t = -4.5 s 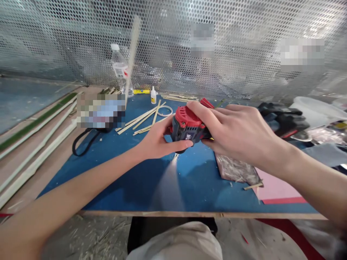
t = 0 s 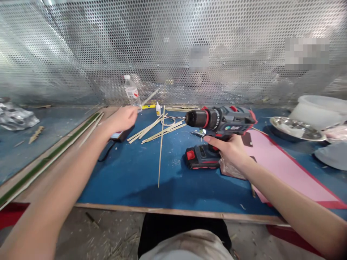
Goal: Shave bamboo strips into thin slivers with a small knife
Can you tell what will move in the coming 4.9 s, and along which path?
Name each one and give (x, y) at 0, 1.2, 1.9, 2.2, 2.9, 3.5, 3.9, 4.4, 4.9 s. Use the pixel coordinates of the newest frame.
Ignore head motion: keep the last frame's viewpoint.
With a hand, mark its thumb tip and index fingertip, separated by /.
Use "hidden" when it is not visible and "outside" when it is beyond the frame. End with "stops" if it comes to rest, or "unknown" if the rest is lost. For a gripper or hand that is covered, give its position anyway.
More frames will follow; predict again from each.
flat bamboo strip: (162, 147) (158, 146) (158, 145) (157, 146) (155, 131) (163, 120) (163, 119) (164, 120) (168, 122)
short bamboo dowel: (253, 190) (253, 188) hidden hidden (186, 135) stops
left hand: (138, 114)/(142, 114) (166, 133)/(174, 150) (166, 131)/(173, 149) (161, 137)/(168, 148) (163, 124)/(165, 133) (174, 107)/(173, 116) (174, 108)/(172, 116) (174, 109)/(172, 116) (180, 113)/(175, 118)
right hand: (203, 138)/(210, 137) (250, 177)/(250, 172) unknown

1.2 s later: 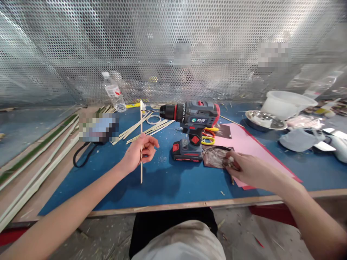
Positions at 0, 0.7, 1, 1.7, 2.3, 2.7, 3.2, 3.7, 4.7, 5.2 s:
flat bamboo strip: (142, 144) (141, 143) (140, 145) (137, 129) (146, 118) (146, 117) (146, 118) (151, 119) (150, 119) (146, 117)
short bamboo dowel: (232, 176) hidden hidden (169, 132) stops
left hand: (147, 131)/(157, 148) (147, 129)/(156, 146) (142, 135)/(151, 146) (144, 122)/(148, 131) (155, 105)/(156, 114) (155, 105)/(155, 114) (156, 106)/(155, 114) (161, 111)/(158, 116) (162, 109)/(160, 118) (156, 106)/(154, 116)

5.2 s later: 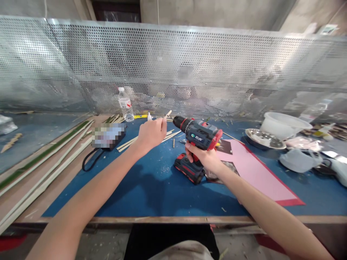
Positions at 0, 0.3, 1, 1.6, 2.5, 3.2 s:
right hand: (185, 143)/(191, 155) (186, 143)/(186, 147) (185, 143)/(189, 149) stops

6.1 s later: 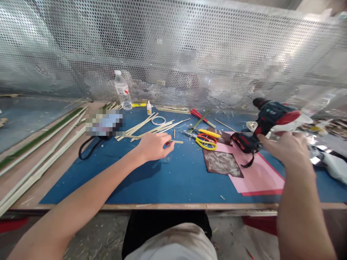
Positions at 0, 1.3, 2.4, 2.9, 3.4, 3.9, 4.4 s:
flat bamboo strip: (155, 142) (154, 151) (157, 153) (158, 153) (159, 150) (160, 143) (156, 139)
sandpaper sheet with green back: (222, 162) (188, 130) (187, 126) (194, 126) (180, 144) (175, 151) (175, 151)
red and yellow scissors: (202, 139) (202, 139) (202, 139) (202, 139) (202, 139) (201, 138) (202, 128)
left hand: (173, 142)/(166, 146) (174, 140)/(173, 146) (178, 137)/(180, 137) (178, 137)/(177, 136) (177, 134)/(178, 133) (172, 130)/(176, 123) (168, 127)/(172, 118)

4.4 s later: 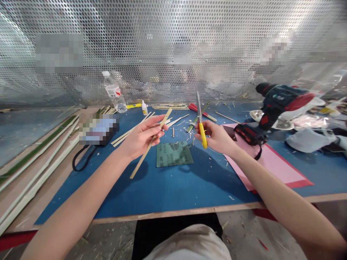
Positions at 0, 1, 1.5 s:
red and yellow scissors: (201, 126) (189, 130) (188, 129)

